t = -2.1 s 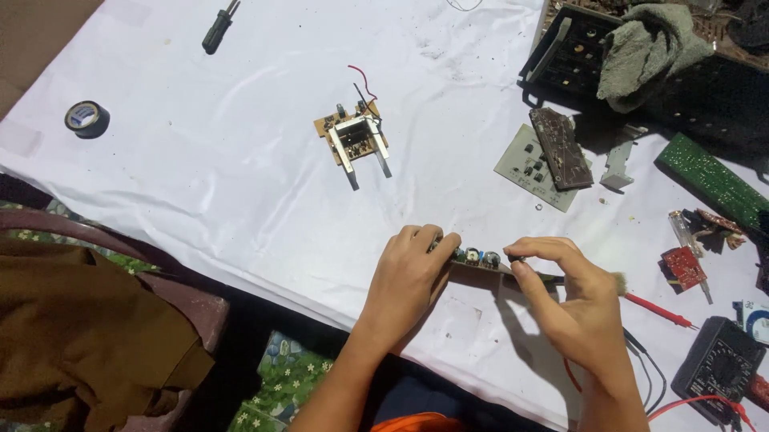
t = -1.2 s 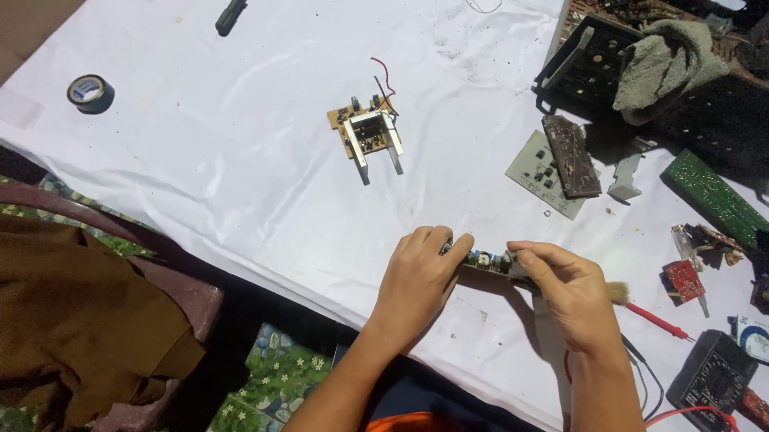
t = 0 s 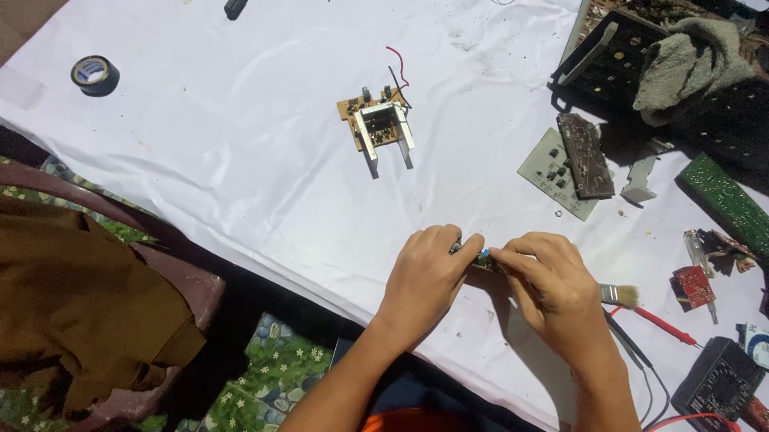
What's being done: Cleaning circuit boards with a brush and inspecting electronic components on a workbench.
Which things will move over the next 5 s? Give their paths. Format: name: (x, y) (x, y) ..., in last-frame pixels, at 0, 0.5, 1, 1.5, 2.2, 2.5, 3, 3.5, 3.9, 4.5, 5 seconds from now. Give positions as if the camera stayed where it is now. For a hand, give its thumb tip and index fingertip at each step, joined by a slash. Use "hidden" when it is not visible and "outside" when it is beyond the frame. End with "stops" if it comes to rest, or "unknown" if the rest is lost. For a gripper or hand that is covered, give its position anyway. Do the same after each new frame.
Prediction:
left hand: (460, 253)/(471, 248) (453, 252)/(470, 251) (467, 284)/(484, 250) (467, 278)/(476, 262) (457, 269)/(473, 267) (453, 269)/(473, 265) (457, 265)/(473, 267) (448, 259)/(469, 258) (449, 257)/(476, 250) stops
right hand: (508, 266)/(495, 251) (506, 263)/(494, 247) (502, 274)/(494, 264) (510, 267)/(503, 259) (503, 279)/(494, 266) (506, 278)/(501, 270) (506, 284)/(501, 278) (505, 284)/(495, 275) (507, 285)/(497, 272) (502, 280)/(493, 266) (500, 282)/(495, 270)

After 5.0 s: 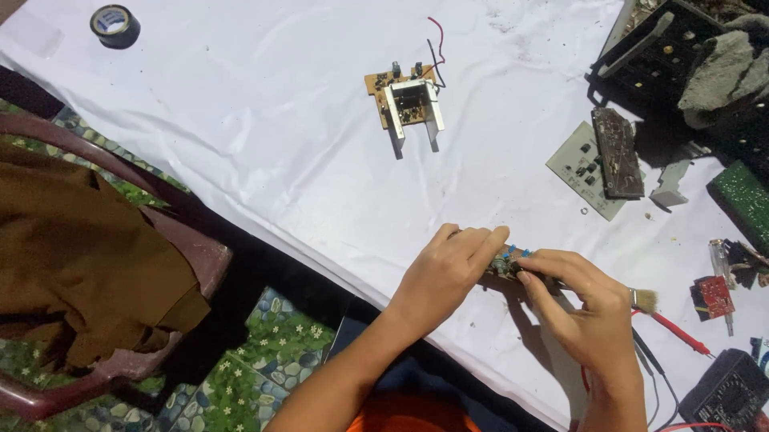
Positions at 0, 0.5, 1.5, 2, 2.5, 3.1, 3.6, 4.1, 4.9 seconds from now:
left hand: (479, 246)/(502, 235) (472, 245)/(499, 239) (457, 244)/(497, 241) (463, 242)/(498, 242) stops
right hand: (525, 275)/(521, 263) (526, 277)/(523, 264) (544, 285)/(522, 258) (551, 293)/(518, 256) (551, 290)/(521, 255) (551, 287)/(523, 256) (541, 278)/(523, 257) stops

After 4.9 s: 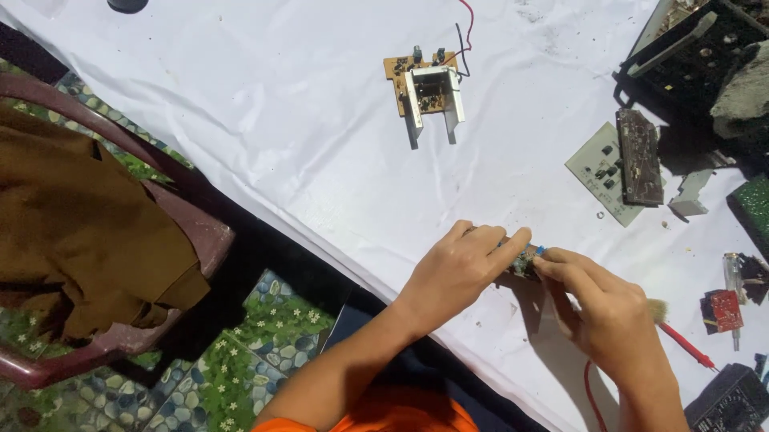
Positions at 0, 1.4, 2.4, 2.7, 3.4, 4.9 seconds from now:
brown circuit board with a row of potentiometers: (525, 262) (534, 269) (536, 279) (535, 276) (528, 272) (526, 270)
left hand: (477, 242)/(520, 234) (549, 317)/(516, 222) (513, 312)/(533, 254) (511, 310)/(534, 251) (514, 305)/(528, 247) (518, 300)/(526, 244)
right hand: (549, 280)/(542, 265) (542, 302)/(554, 263) (556, 297)/(553, 288) (555, 293)/(555, 286) (550, 292)/(545, 280) (538, 293)/(539, 278)

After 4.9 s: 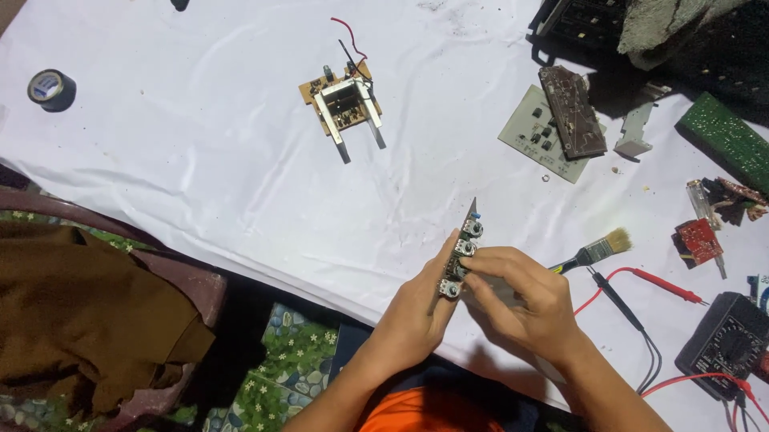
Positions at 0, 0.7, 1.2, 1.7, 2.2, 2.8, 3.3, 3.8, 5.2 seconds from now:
brown circuit board with a row of potentiometers: (458, 257) (458, 255) (456, 256) (459, 254) (459, 286) (451, 294) (456, 293) (454, 294) (449, 295)
left hand: (459, 288)/(456, 231) (453, 290)/(454, 229) (452, 286)/(452, 231) (462, 282)/(474, 270) (462, 286)/(423, 234) (459, 332)/(431, 276) (470, 314)/(445, 272) (469, 318)/(445, 272) (468, 322)/(399, 251)
right hand: (472, 277)/(468, 263) (472, 271)/(472, 264) (469, 277)/(471, 268) (473, 272)/(464, 250) (468, 269)/(466, 259) (468, 266)/(457, 261) (467, 265)/(453, 257) (459, 266)/(452, 259) (459, 270)/(451, 263)

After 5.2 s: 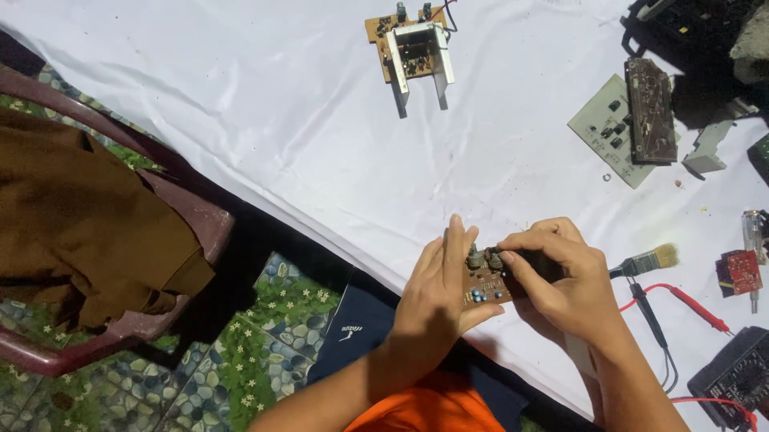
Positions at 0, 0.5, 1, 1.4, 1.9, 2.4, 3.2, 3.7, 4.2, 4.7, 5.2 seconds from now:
left hand: (505, 310)/(460, 223) (500, 312)/(476, 237) stops
right hand: (508, 255)/(502, 247) (511, 258)/(499, 251) (502, 265)/(492, 260) (506, 259)/(504, 255) (512, 260)/(512, 260) (509, 262)/(499, 258) (511, 267)/(502, 261) (512, 262)/(501, 249) (506, 265)/(502, 262) (505, 262)/(503, 260) (511, 258)/(486, 249)

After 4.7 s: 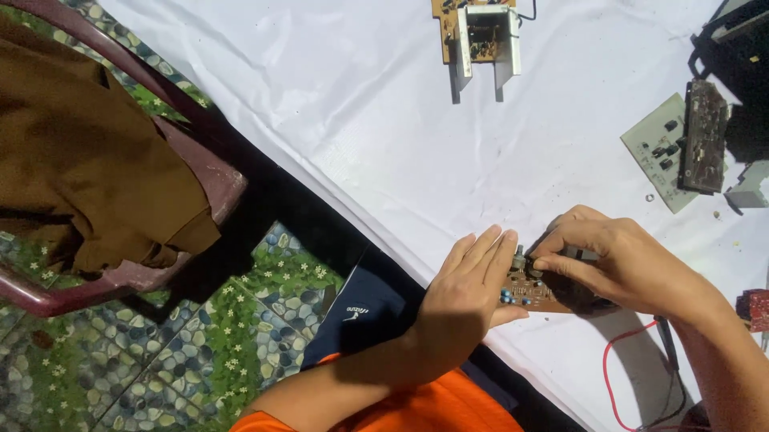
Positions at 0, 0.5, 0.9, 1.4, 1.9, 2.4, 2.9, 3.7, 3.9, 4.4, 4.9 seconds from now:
left hand: (524, 316)/(513, 240) (526, 317)/(514, 240) (526, 317)/(514, 240) (526, 317)/(513, 240) (527, 319)/(535, 245) (530, 318)/(539, 240) (533, 314)/(554, 249) (536, 324)/(553, 253) (534, 325)/(551, 252) (542, 325)/(558, 237) (537, 323)/(538, 228)
right hand: (542, 268)/(539, 265) (554, 265)/(527, 252) (548, 267)/(535, 252) (547, 269)/(541, 261) (548, 270)/(543, 261) (550, 268)/(547, 255) (554, 269)/(551, 258) (558, 276)/(562, 259) (558, 276)/(559, 258) (553, 268)/(550, 258) (550, 267)/(546, 250)

